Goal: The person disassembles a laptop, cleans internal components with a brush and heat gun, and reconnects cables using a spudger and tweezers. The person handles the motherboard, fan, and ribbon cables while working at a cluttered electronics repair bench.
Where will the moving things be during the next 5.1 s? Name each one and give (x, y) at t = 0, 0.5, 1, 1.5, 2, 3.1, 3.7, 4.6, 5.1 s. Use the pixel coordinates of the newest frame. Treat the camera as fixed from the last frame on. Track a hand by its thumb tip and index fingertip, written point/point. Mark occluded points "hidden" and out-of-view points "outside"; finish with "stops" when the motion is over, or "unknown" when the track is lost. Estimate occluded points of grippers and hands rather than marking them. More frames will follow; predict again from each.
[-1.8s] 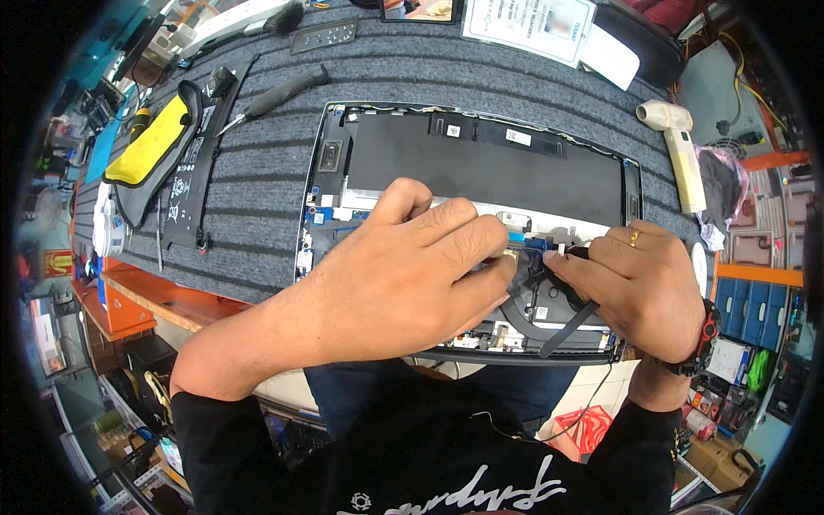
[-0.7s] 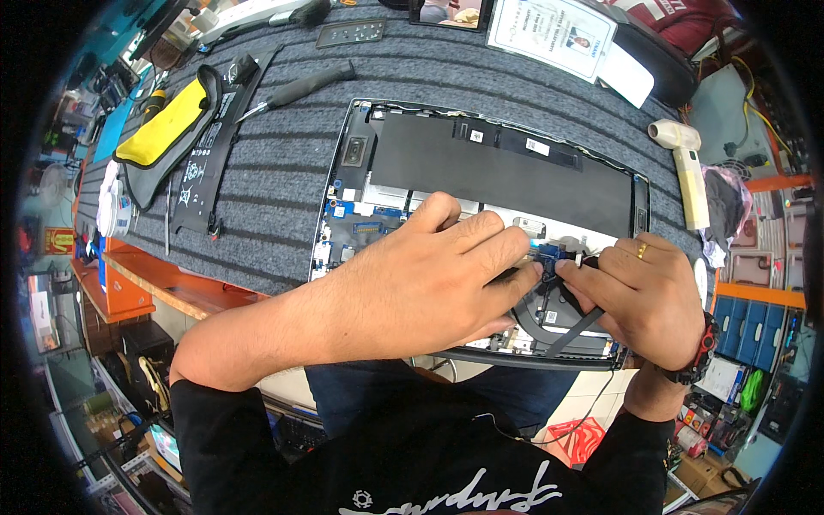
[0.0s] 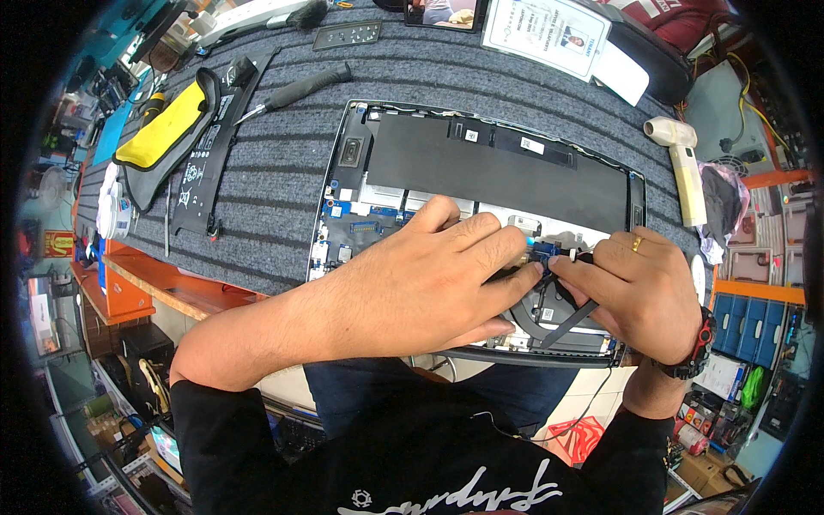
black tweezers: (575, 318) (578, 319) (573, 322) (575, 316) (566, 332) (567, 316) (570, 309) (674, 234) (672, 295)
left hand: (500, 334)/(535, 276) (497, 336)/(538, 282) (498, 338)/(540, 286) (495, 337)/(540, 288) (497, 318)/(515, 285) (496, 320)/(507, 288) (499, 321)/(508, 291) (479, 318)/(515, 265) (492, 327)/(526, 275)
right hand: (585, 300)/(572, 272) (586, 302)/(572, 271) (589, 299)/(575, 271) (582, 298)/(575, 274) (576, 305)/(552, 276) (575, 297)/(564, 274) (568, 290)/(569, 266) (695, 260)/(666, 214) (627, 310)/(628, 279)

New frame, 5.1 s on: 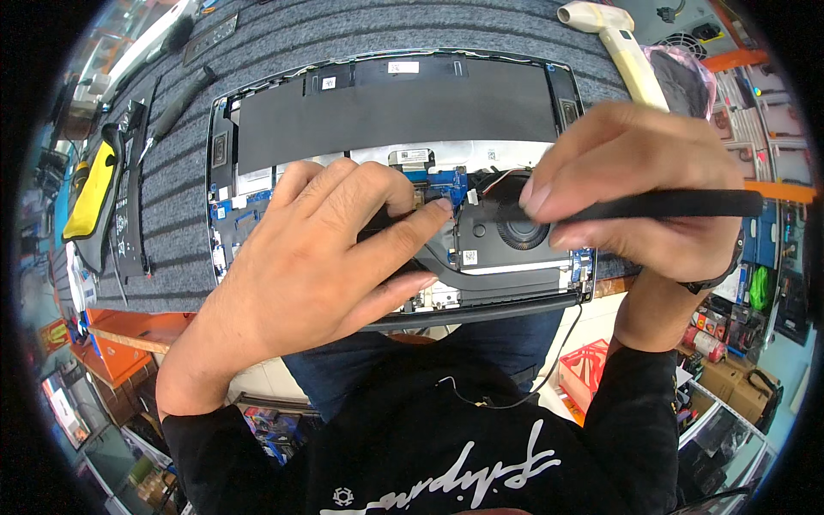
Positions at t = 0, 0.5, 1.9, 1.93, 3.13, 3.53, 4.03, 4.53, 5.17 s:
black tweezers: (637, 206) (612, 174) (514, 277) (514, 277) (508, 295) stops
left hand: (416, 287)/(439, 216) (414, 290)/(443, 221) (415, 306)/(444, 230) (416, 306)/(445, 229) (384, 292)/(436, 231) (386, 292)/(435, 229) (389, 297)/(437, 229) (386, 295)/(439, 227) (393, 299)/(437, 226)
right hand: (573, 238)/(559, 193) (544, 221)/(536, 179) (523, 232)/(486, 202) (523, 232)/(486, 202) (530, 245)/(491, 215) stops

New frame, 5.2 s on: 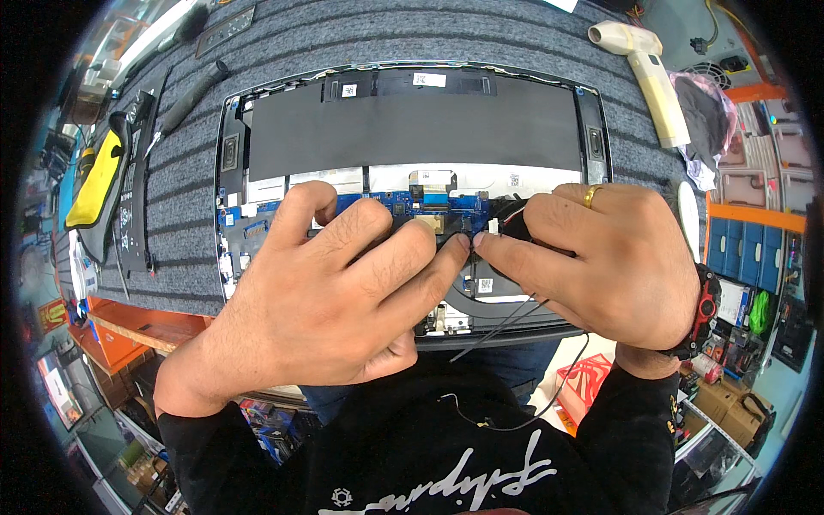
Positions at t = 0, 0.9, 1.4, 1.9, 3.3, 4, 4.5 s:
left hand: (401, 320)/(448, 249) (394, 321)/(446, 250) (393, 325)/(448, 257) (384, 323)/(449, 256) stops

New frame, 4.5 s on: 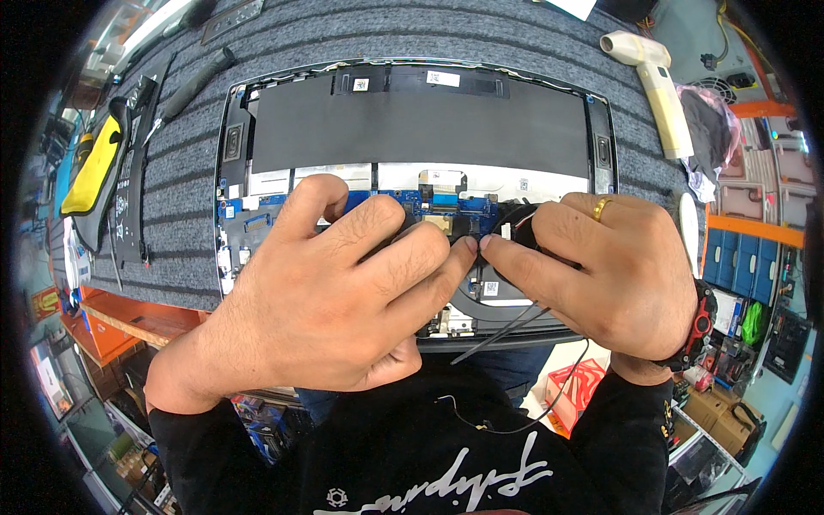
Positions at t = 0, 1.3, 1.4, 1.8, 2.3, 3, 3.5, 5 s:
black tweezers: (510, 328) (506, 329) (506, 328) (510, 327) (506, 326) (521, 322) (524, 323) (566, 244)
left hand: (385, 323)/(455, 251) (388, 324)/(454, 252) (386, 324)/(454, 254) (389, 327)/(459, 256) (392, 326)/(452, 252) (391, 324)/(456, 254) (386, 321)/(453, 247) (226, 125)/(258, 72)
right hand: (540, 277)/(509, 240) (539, 277)/(510, 242) (540, 280)/(511, 245) (544, 282)/(510, 242) (537, 280)/(506, 243) (552, 280)/(524, 235) (549, 273)/(533, 238) (514, 242)/(498, 192)

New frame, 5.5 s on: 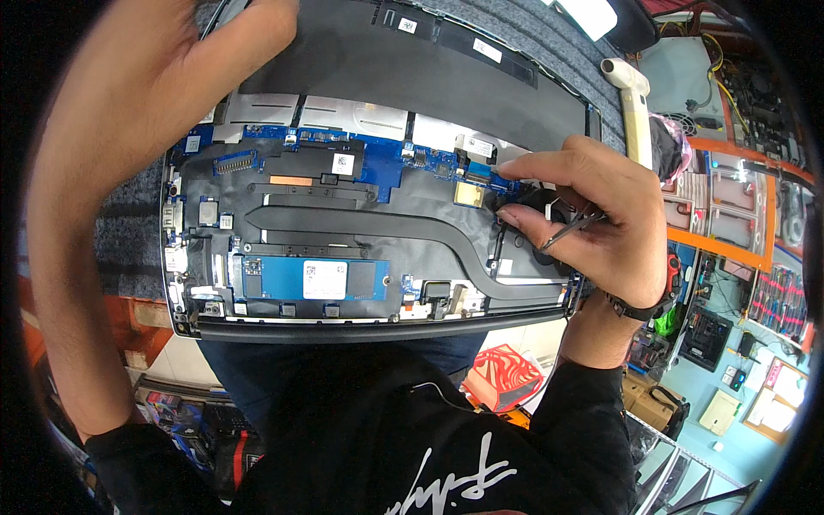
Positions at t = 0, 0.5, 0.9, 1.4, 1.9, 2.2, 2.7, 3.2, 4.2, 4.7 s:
black tweezers: (572, 227) (561, 220) (574, 220) (567, 221) (596, 230) (576, 231) (575, 229) (554, 235) (651, 195) (609, 209)
opened laptop: (389, 160) (388, 160) (390, 160) (388, 160) (385, 160) (387, 160) (386, 160) (386, 166) (413, 165) (413, 165)
left hand: (214, 21)/outside (226, 24)/outside (227, 23)/outside (232, 22)/outside (228, 18)/outside (237, 18)/outside (236, 19)/outside (265, 30)/outside (311, 100)/(393, 13) (396, 300)/(474, 224)
right hand: (532, 223)/(519, 169) (518, 222)/(510, 152) (533, 225)/(517, 161) (519, 223)/(508, 155) (530, 223)/(528, 162) (515, 226)/(514, 173) (517, 221)/(513, 169) (519, 220)/(518, 172) (585, 177)/(594, 153) (578, 179)/(584, 154)

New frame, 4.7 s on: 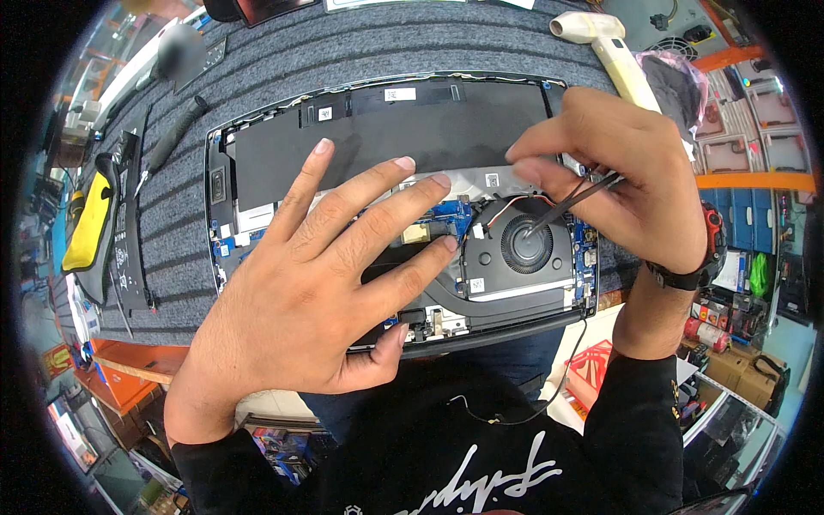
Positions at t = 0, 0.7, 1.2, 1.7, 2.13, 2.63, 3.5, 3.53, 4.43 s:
black tweezers: (579, 196) (547, 193) (598, 85) (589, 86) (584, 91) (582, 94) (580, 100) (580, 100) (575, 112)
fan cable with white connector: (512, 201) (512, 201) (538, 188) (532, 179) (540, 172) (539, 185) (539, 192) (538, 192) (532, 193)
left hand: (383, 330)/(439, 254) (386, 310)/(404, 186) (506, 192)/(519, 168) (522, 188)/(526, 169) (527, 181)/(535, 164) (522, 191)/(529, 176) (519, 199)/(532, 184) (517, 199)/(530, 184) (514, 190)/(515, 171)
right hand: (535, 175)/(527, 148) (533, 186)/(523, 154) (614, 109)/(613, 82) stops

